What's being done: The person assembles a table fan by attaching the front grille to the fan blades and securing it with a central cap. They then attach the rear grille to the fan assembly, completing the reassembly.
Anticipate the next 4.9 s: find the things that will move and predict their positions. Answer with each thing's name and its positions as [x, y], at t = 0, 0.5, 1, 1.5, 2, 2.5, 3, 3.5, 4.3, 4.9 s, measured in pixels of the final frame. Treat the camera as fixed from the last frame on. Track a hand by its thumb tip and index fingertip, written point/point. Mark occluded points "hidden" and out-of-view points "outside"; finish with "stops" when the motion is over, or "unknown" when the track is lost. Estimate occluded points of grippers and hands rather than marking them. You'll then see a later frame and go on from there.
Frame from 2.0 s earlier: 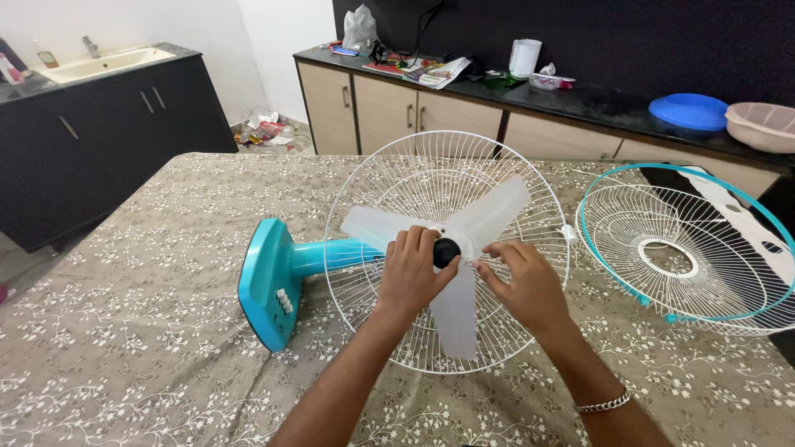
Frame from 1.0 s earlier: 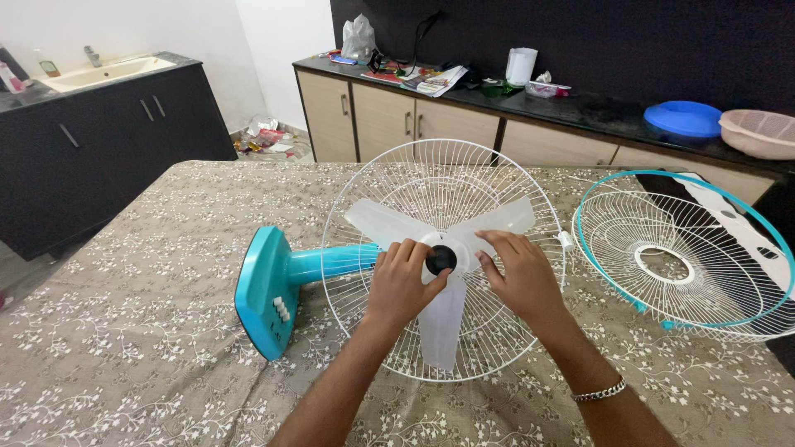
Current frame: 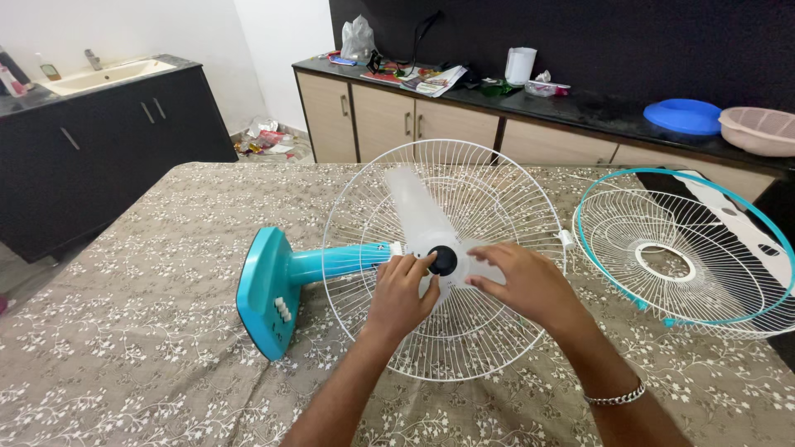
left hand: [439, 277]/[433, 256] [461, 258]/[448, 240] [447, 276]/[456, 252] [453, 275]/[442, 249] [443, 273]/[453, 249] [445, 269]/[449, 244] [442, 273]/[446, 244] [457, 265]/[438, 247] [441, 270]/[450, 241] [449, 275]/[451, 245]
right hand: [469, 284]/[474, 257] [469, 267]/[476, 234] [463, 237]/[439, 211] [451, 342]/[455, 335] [481, 281]/[488, 288] [437, 302]/[432, 307] [467, 263]/[468, 270] [478, 261]/[474, 259] [464, 297]/[468, 299] [439, 299]/[448, 286]

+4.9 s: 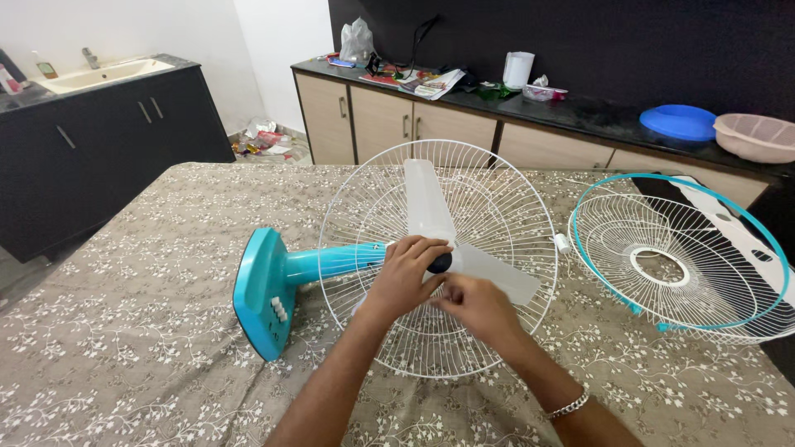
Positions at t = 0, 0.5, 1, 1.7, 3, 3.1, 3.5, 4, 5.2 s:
left hand: [444, 279]/[447, 249] [438, 273]/[450, 249] [446, 269]/[442, 251] [452, 264]/[422, 256] [453, 260]/[421, 264] [435, 259]/[411, 262] [322, 280]/[317, 277] [318, 271]/[325, 255] [312, 282]/[335, 274]
right hand: [434, 304]/[443, 291] [469, 290]/[470, 291] [434, 306]/[432, 300] [484, 246]/[482, 240] [435, 312]/[436, 300] [457, 303]/[460, 296] [531, 282]/[534, 279] [521, 274]/[518, 270] [594, 267]/[594, 268]

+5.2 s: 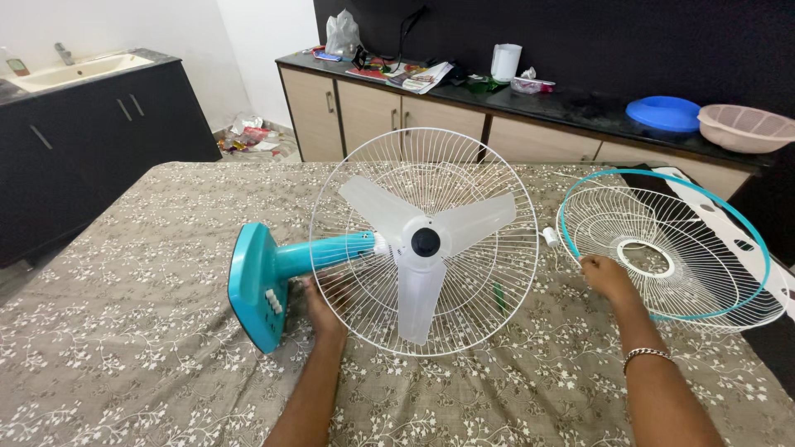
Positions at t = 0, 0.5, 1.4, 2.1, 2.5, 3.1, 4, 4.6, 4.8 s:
teal and white table fan: [371, 245] [370, 245] [371, 244] [287, 206] [232, 204] [122, 236] [127, 244] stops
teal plastic grille ring: [665, 243] [662, 217] [665, 247] [661, 248] [659, 247] [658, 249] [551, 239] [504, 247] [493, 246]
left hand: [303, 281]/[326, 272] [308, 283]/[306, 284] [332, 286]/[343, 273] [221, 274]/[236, 251] [181, 280]/[198, 253] [158, 285]/[172, 265] [308, 289]/[316, 292] [442, 311]/[442, 306] [428, 313]/[415, 311]
right hand: [583, 259]/[582, 259] [589, 234]/[594, 231] [579, 270]/[585, 271] [576, 272]/[582, 271] [575, 272]/[582, 271] [576, 273]/[583, 272] [491, 277]/[494, 255] [513, 260]/[523, 266] [588, 233]/[610, 227]

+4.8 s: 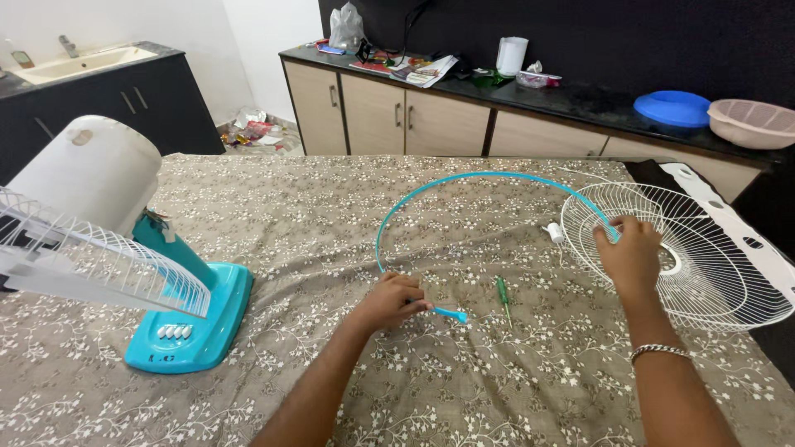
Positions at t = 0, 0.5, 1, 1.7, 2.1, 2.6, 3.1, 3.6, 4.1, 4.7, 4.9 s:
teal plastic grille ring: [497, 245] [480, 228] [421, 247] [417, 245] [414, 250] stops
left hand: [430, 312]/[417, 310] [393, 284]/[403, 276] [427, 299]/[412, 303] [433, 320]/[423, 309] [422, 331]/[421, 315] [431, 328]/[418, 318] [433, 298]/[435, 271] [421, 296]/[422, 295] [419, 295]/[416, 294] [423, 299]/[425, 299] [423, 302]/[424, 301]
right hand: [594, 232]/[616, 226] [594, 236]/[599, 225] [468, 298]/[474, 295] [563, 279]/[569, 274] [580, 296]/[575, 288] [573, 301]/[584, 287] [455, 289]/[461, 280] [431, 300]/[438, 291] [432, 303]/[432, 293] [438, 304]/[438, 294] [441, 303]/[441, 295]

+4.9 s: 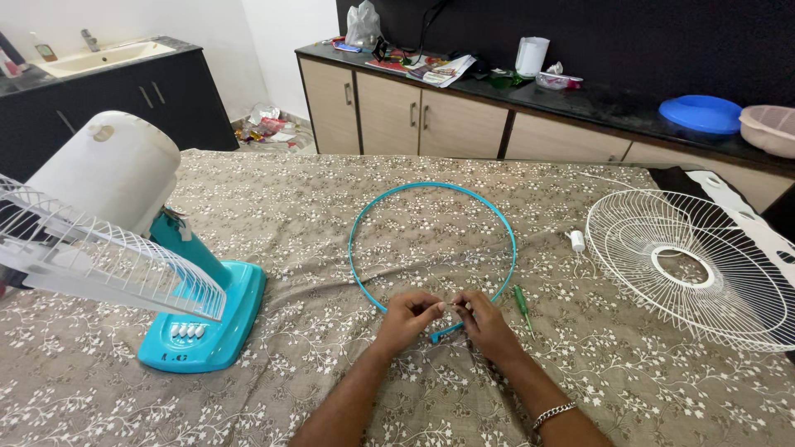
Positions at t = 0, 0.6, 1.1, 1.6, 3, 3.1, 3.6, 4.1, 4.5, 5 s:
right hand: [458, 309]/[458, 300] [471, 306]/[453, 302] [473, 303]/[455, 308] [463, 303]/[454, 306] [458, 309]/[456, 304] stops

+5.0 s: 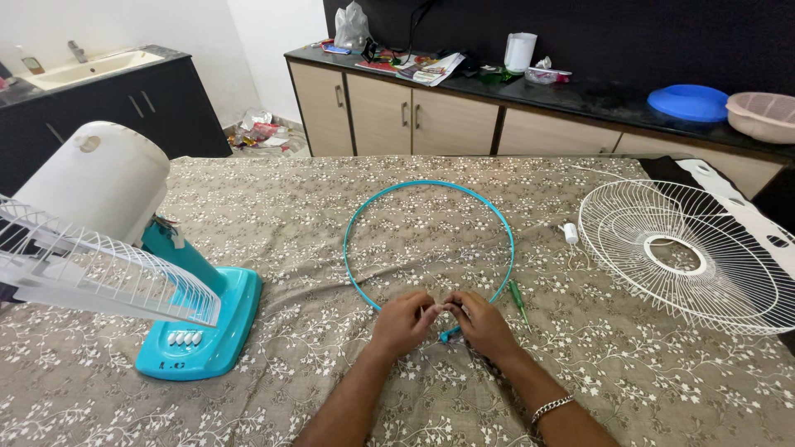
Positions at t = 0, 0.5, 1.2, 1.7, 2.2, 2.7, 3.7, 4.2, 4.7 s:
left hand: [437, 305]/[428, 310] [436, 301]/[430, 306] [438, 301]/[431, 308] [436, 304]/[431, 302] [441, 302]/[438, 297] [440, 297]/[434, 304] [440, 301]/[437, 297] [445, 317]/[437, 301] [443, 320]/[435, 295]

